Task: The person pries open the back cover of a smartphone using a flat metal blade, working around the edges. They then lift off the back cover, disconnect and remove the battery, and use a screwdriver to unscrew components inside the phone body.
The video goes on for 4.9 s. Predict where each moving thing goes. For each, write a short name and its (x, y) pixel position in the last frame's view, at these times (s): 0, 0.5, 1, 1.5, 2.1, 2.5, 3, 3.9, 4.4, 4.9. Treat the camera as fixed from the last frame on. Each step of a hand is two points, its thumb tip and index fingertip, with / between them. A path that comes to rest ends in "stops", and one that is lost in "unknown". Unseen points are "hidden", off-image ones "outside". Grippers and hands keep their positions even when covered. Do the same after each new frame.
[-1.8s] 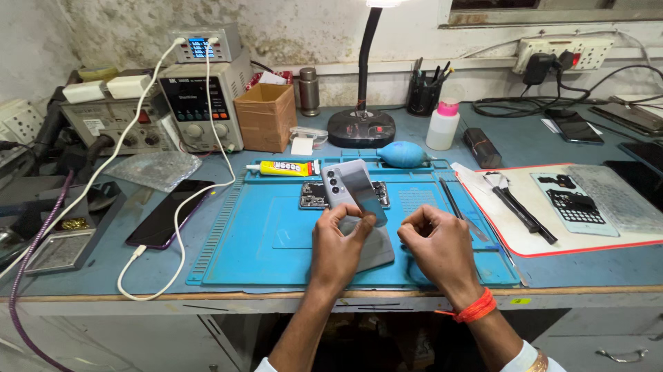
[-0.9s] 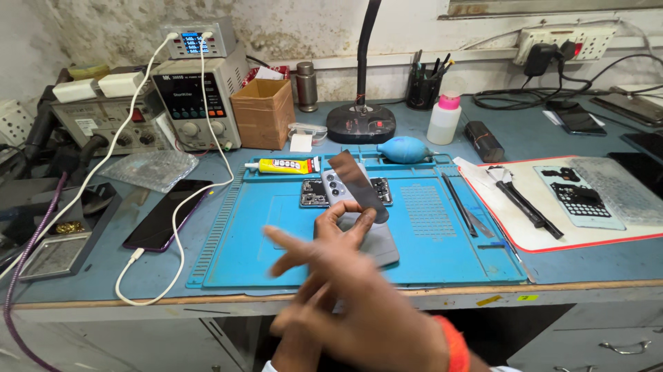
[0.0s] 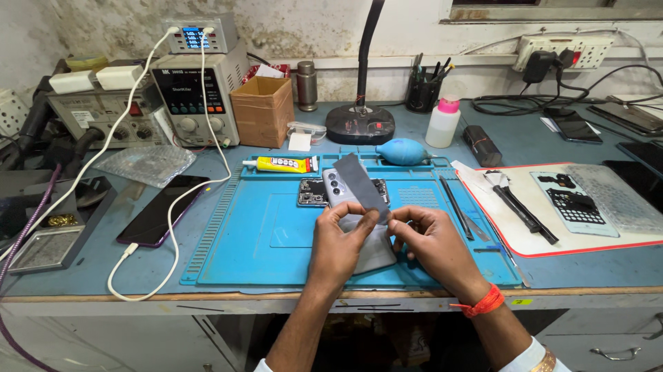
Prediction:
gray smartphone: (358, 219) (363, 219) (365, 218) (348, 213) (348, 213) (340, 210) stops
flat metal pry blade: (362, 187) (367, 191) (362, 186) (432, 184) (422, 198) (420, 206) (422, 205) (405, 209) (403, 210) (415, 202)
left hand: (377, 212)/(371, 216) (382, 220)/(377, 222) (380, 216)/(377, 217) (334, 198)/(335, 186) (330, 197)/(336, 185) (324, 198)/(312, 182) (323, 196)/(308, 181) (327, 197)/(316, 185) (329, 197)/(317, 184) (326, 192)/(325, 184)
right hand: (390, 225)/(383, 228) (387, 233)/(381, 235) (387, 226)/(385, 213) (410, 211)/(410, 207) (396, 229)/(391, 223) (394, 230)/(389, 226) (392, 230)/(390, 224) (381, 232)/(393, 235) (379, 232)/(382, 229) (389, 227)/(385, 227)

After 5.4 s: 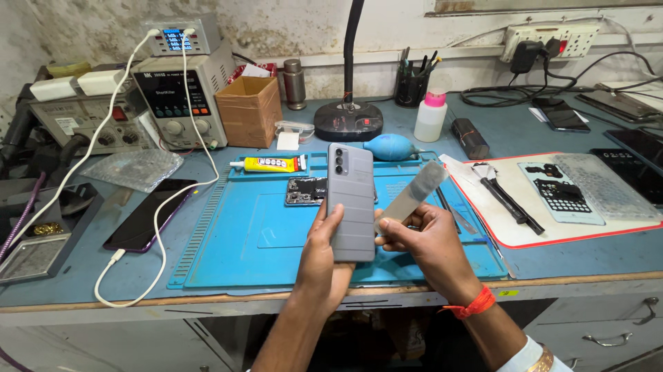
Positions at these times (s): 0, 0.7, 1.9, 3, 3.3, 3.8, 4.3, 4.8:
gray smartphone: (351, 203) (335, 198) (327, 205) stops
flat metal pry blade: (412, 195) (428, 193) (428, 200) (432, 207) (432, 208) (424, 217) (426, 210) (429, 207)
left hand: (337, 208)/(352, 188) (325, 199)/(319, 175) (325, 200)/(321, 180) (330, 203)/(322, 181) (331, 203)/(323, 182) (336, 206)/(328, 186) (337, 206)/(331, 186) (332, 199)/(325, 181)
right hand: (384, 220)/(379, 215) (396, 211)/(393, 212) (396, 222)/(394, 218) (394, 226)/(395, 220) (393, 227)/(392, 220) (384, 231)/(381, 224) (387, 228)/(380, 228) (392, 224)/(383, 227)

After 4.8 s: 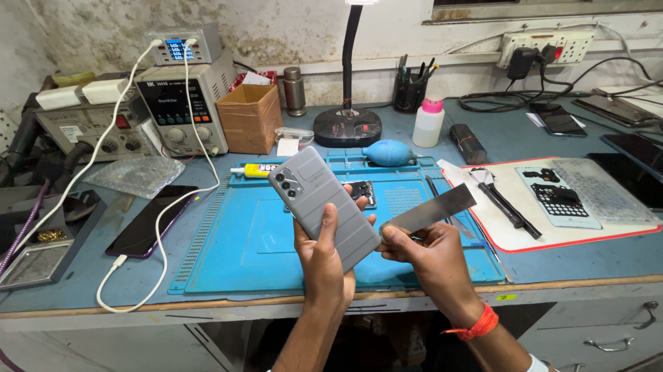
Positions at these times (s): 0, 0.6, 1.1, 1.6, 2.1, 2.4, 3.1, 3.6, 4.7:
gray smartphone: (324, 209) (330, 210) (335, 212) (334, 211) (335, 212) (336, 210) (337, 211) (339, 218) (376, 190)
flat metal pry blade: (428, 212) (433, 216) (443, 227) (443, 227) (430, 244) (426, 241) (431, 220) (449, 219) (454, 222)
left hand: (331, 205)/(324, 187) (333, 207)/(330, 187) (336, 213)/(343, 197) (340, 214)/(341, 195) (356, 215)/(350, 202) (355, 212)/(348, 200) (353, 211)/(346, 198) (332, 211)/(345, 201) (379, 204)/(375, 176)
right hand: (391, 229)/(382, 232) (393, 230)/(387, 230) (401, 239)/(393, 235) (401, 239)/(395, 233) (391, 245)/(391, 234) (387, 242)/(386, 236) (389, 235)/(383, 232) (409, 225)/(400, 224) (414, 223)/(403, 221)

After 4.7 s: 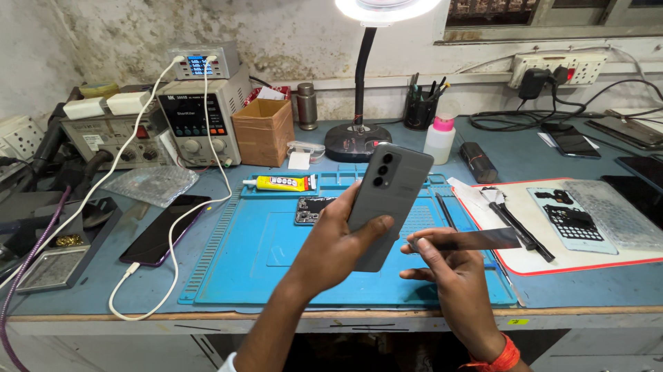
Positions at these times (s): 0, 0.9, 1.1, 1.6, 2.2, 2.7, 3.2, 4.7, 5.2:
gray smartphone: (386, 207) (376, 254) (377, 253) (378, 251) (370, 246) (370, 219) (383, 223) (368, 223) (366, 223)
flat metal pry blade: (464, 241) (489, 250) (489, 239) (479, 238) (470, 209) (466, 209) (462, 221) (450, 228) (449, 230)
left hand: (389, 221)/(385, 192) (368, 267)/(369, 248) (371, 266)/(371, 243) (376, 264)/(371, 241) (367, 255)/(363, 216) (350, 204)/(340, 191) (386, 221)/(381, 210) (368, 217)/(365, 205) (366, 216)/(362, 205)
right hand: (424, 240)/(412, 238) (437, 244)/(437, 236) (442, 240)/(441, 233) (439, 243)/(439, 232) (433, 225)/(434, 222) (434, 227)/(428, 227) (428, 242)/(422, 244) (413, 244)/(409, 251) (413, 249)/(409, 254)

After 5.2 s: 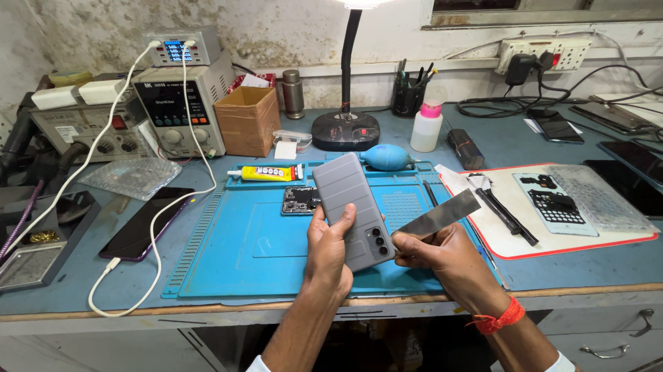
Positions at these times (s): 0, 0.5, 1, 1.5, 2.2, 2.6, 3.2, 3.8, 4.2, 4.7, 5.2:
gray smartphone: (354, 212) (347, 210) (341, 214) (338, 219) (335, 225) (336, 223) (333, 213) (337, 209) (333, 215) (329, 222) (326, 222)
left hand: (354, 205)/(350, 194) (344, 204)/(337, 193) (339, 208)/(328, 202) (341, 220)/(323, 214) (337, 224)/(322, 220) (336, 218)/(322, 212) (296, 227)/(351, 201) (302, 220)/(356, 198) (304, 231)/(355, 202) (309, 240)/(357, 209) (309, 243)/(354, 208)
right hand: (401, 237)/(397, 242) (400, 235)/(395, 241) (404, 229)/(399, 232) (407, 226)/(400, 232) (404, 226)/(396, 230) (406, 224)/(397, 232) (410, 216)/(404, 235) (407, 223)/(398, 238) (406, 223)/(400, 238) (401, 227)/(393, 241) (396, 227)/(397, 249)

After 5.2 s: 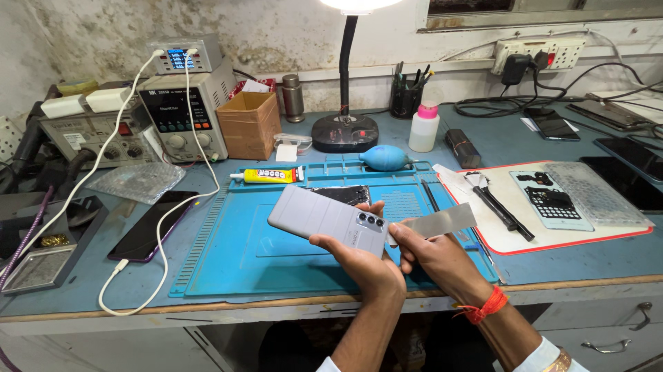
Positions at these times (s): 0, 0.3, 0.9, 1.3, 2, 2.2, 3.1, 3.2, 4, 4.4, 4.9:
gray smartphone: (327, 222) (328, 223) (329, 220) (336, 212) (380, 191) (368, 194) (371, 201) (372, 199) (371, 199) (377, 196) (369, 196)
flat metal pry blade: (430, 225) (430, 226) (428, 229) (436, 220) (398, 109) (384, 106) (377, 115) (380, 116) (394, 118) (423, 128) (422, 130)
left hand: (311, 243)/(355, 208) (313, 242)/(362, 209) (313, 238)/(360, 204) (322, 226)/(364, 195) (404, 205)/(378, 133) (393, 194)/(367, 139) (394, 198)/(365, 150) (396, 197)/(368, 147) (398, 198)/(372, 150) (401, 202)/(383, 149) (396, 199)/(376, 146)
right hand: (396, 226)/(397, 247) (393, 227)/(400, 252) (390, 233)/(401, 262) (393, 218)/(389, 242) (381, 157)/(388, 166) (386, 165)/(387, 165) (429, 286)/(425, 272) (418, 243)/(409, 228) (379, 157)/(377, 147) (387, 162)/(393, 149) (385, 160)/(385, 151)

